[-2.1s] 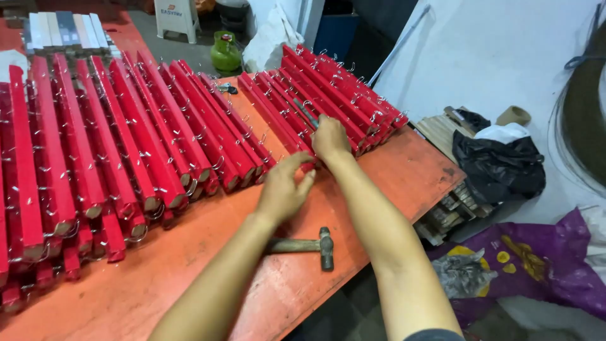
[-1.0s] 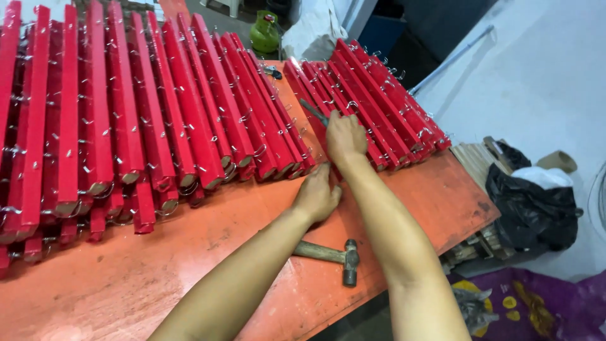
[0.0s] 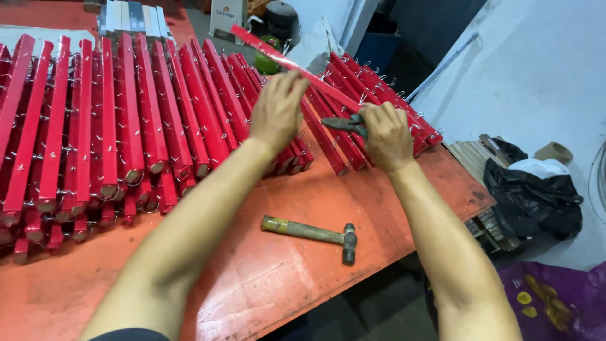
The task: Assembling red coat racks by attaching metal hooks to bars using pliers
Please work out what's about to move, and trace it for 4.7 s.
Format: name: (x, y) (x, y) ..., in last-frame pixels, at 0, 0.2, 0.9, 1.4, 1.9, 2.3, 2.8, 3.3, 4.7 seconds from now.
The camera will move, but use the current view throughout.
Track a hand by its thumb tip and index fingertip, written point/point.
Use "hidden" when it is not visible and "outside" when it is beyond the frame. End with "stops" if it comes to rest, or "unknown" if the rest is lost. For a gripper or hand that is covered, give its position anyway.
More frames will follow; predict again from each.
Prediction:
pliers with dark green handles: (348, 124) (339, 143) (322, 80) (243, 102) (133, 141) (107, 164) (104, 174) (118, 160) (142, 185)
red bar with metal hooks: (308, 79) (278, 95) (235, 108) (195, 195) (121, 242) (95, 271) (79, 269) (86, 266) (91, 269)
left hand: (295, 106)/(306, 85) (283, 90)/(284, 90) (220, 127)/(213, 123) (135, 160)/(130, 192) outside/(18, 62) outside/(19, 104) outside/(30, 130) outside/(59, 123) (23, 104)/(61, 129)
right hand: (367, 120)/(361, 113) (355, 125)/(347, 122) (288, 57)/(296, 67) (189, 111)/(212, 105) (95, 187)/(116, 166) (81, 215)/(96, 189) (82, 223)/(93, 206) (108, 191)/(110, 186) (135, 161)/(156, 208)

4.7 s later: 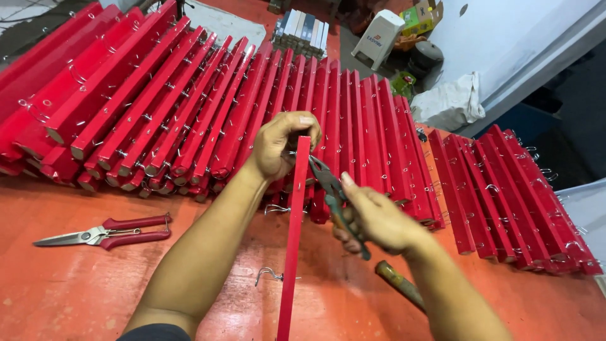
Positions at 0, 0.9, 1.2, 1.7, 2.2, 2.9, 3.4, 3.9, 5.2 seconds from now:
pliers with dark green handles: (335, 199) (329, 202) (362, 162) (349, 155) (344, 157) (351, 183) (353, 191) (355, 185) (315, 193)
red bar with metal hooks: (292, 251) (298, 263) (318, 224) (306, 215) (305, 216) (290, 213) (295, 217) (297, 214) (281, 189)
left hand: (310, 119)/(315, 141) (303, 96)/(330, 136) (296, 90)/(338, 106) (287, 96)/(346, 114) (304, 105)/(329, 113) (315, 125)/(322, 103) (316, 134)/(332, 110) (310, 117)/(316, 125) (284, 93)/(290, 110)
right hand: (343, 181)/(333, 220) (303, 220)/(309, 209) (329, 176)/(341, 175) (311, 175)/(326, 161) (312, 181)/(324, 162) (350, 184)/(335, 195) (358, 192)/(344, 202) (359, 191)/(349, 203) (319, 192)/(303, 205)

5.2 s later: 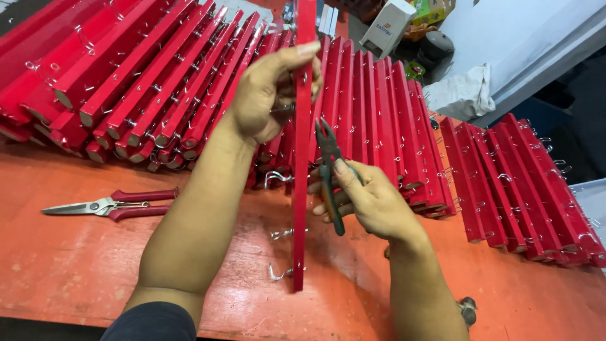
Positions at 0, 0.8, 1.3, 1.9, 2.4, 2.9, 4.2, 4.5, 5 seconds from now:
pliers with dark green handles: (331, 167) (372, 155) (363, 144) (383, 166) (385, 186) (385, 177) (351, 177) (362, 166) (398, 140)
red bar with metal hooks: (301, 156) (363, 119) (352, 124) (359, 134) (360, 138) (353, 131) (330, 132) (334, 137) (366, 137)
left hand: (309, 52)/(313, 72) (334, 101)/(379, 76) (358, 122)/(371, 110) (383, 152)/(382, 127) (381, 156)/(382, 130) (377, 144)/(378, 122) (353, 96)/(355, 95) (352, 87)/(351, 94) (340, 97)/(328, 110)
right hand: (337, 164)/(318, 179) (328, 167)/(346, 157) (332, 169)/(346, 156) (375, 163)/(369, 177) (388, 189)/(381, 195) (389, 181)/(384, 191) (347, 176)/(340, 192) (351, 169)/(346, 174) (395, 149)/(370, 132)

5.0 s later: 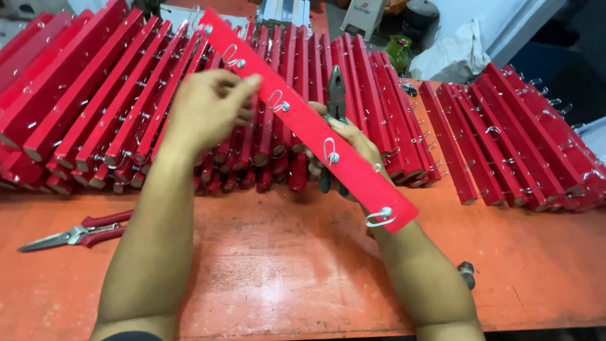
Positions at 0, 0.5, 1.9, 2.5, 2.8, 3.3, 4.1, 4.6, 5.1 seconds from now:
pliers with dark green handles: (336, 112) (352, 106) (324, 135) (306, 134) (304, 141) (304, 145) (287, 190) (317, 197) (314, 193)
red bar with metal hooks: (301, 116) (334, 135) (303, 133) (273, 148) (275, 158) (278, 168) (265, 229) (260, 239) (260, 239)
left hand: (258, 80)/(256, 97) (290, 138)/(295, 97) (275, 124)/(282, 80) (274, 116)/(281, 86) (285, 128)/(283, 100) (283, 124)/(280, 104) (268, 178)/(269, 158) (274, 198)/(275, 171) (273, 201)/(276, 174)
right hand: (332, 121)/(309, 110) (352, 112)/(312, 112) (294, 165)/(306, 160) (274, 166)/(287, 151) (277, 168)/(287, 152) (276, 167)/(286, 156) (263, 217)/(274, 210) (322, 207)/(328, 220) (322, 194)/(322, 207)

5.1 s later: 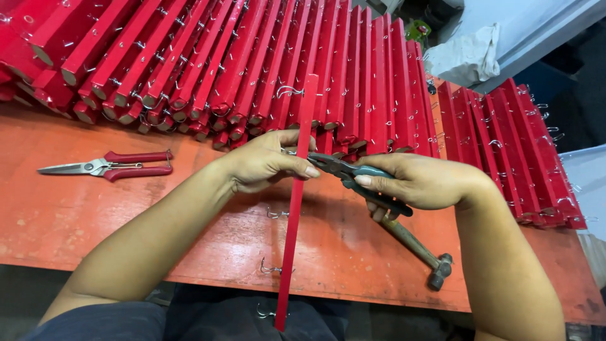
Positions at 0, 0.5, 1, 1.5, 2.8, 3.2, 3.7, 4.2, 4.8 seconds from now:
pliers with dark green handles: (355, 177) (349, 180) (326, 208) (334, 190) (324, 192) (368, 172) (373, 142) (379, 140) (315, 164)
red bar with metal hooks: (295, 208) (293, 208) (300, 209) (314, 212) (306, 214) (297, 216) (294, 227) (295, 226) (286, 211)
left hand: (316, 176)/(319, 150) (312, 176)/(314, 151) (324, 171)/(322, 150) (338, 162)/(327, 139) (324, 103)/(341, 88) (329, 120)/(331, 91) (323, 137)/(327, 103) (324, 139)/(329, 108) (313, 133)/(317, 100)
right hand: (365, 180)/(358, 191) (353, 171)/(354, 196) (323, 204)/(311, 220) (309, 210)/(314, 190) (295, 221)/(305, 207) (365, 177)/(352, 178) (381, 151)/(374, 166) (381, 147)/(389, 166) (332, 153)/(305, 186)

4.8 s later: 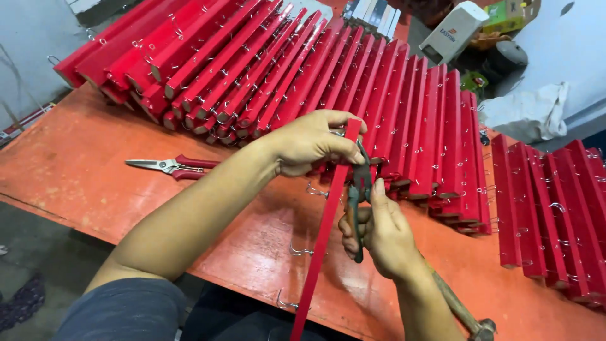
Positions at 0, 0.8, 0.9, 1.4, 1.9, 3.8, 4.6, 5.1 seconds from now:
pliers with dark green handles: (358, 192) (356, 217) (363, 202) (351, 90) (287, 2) (420, 98) outside (605, 202)
red bar with metal hooks: (324, 232) (328, 200) (332, 189) (313, 101) (260, 59) hidden hidden hidden
left hand: (361, 162)/(369, 134) (335, 74)/(335, 65) (334, 84)/(318, 53) (303, 81)/(299, 50) (250, 39)/(258, 31) (339, 89)/(348, 61) (539, 221)/(531, 217) (551, 220)/(558, 201)
right hand: (376, 185)/(345, 212) (332, 253)/(336, 233) (335, 233)/(346, 221) (312, 109)/(326, 107) (272, 25)/(277, 29) (410, 112)/(419, 101) (595, 223)/outside (605, 224)/outside

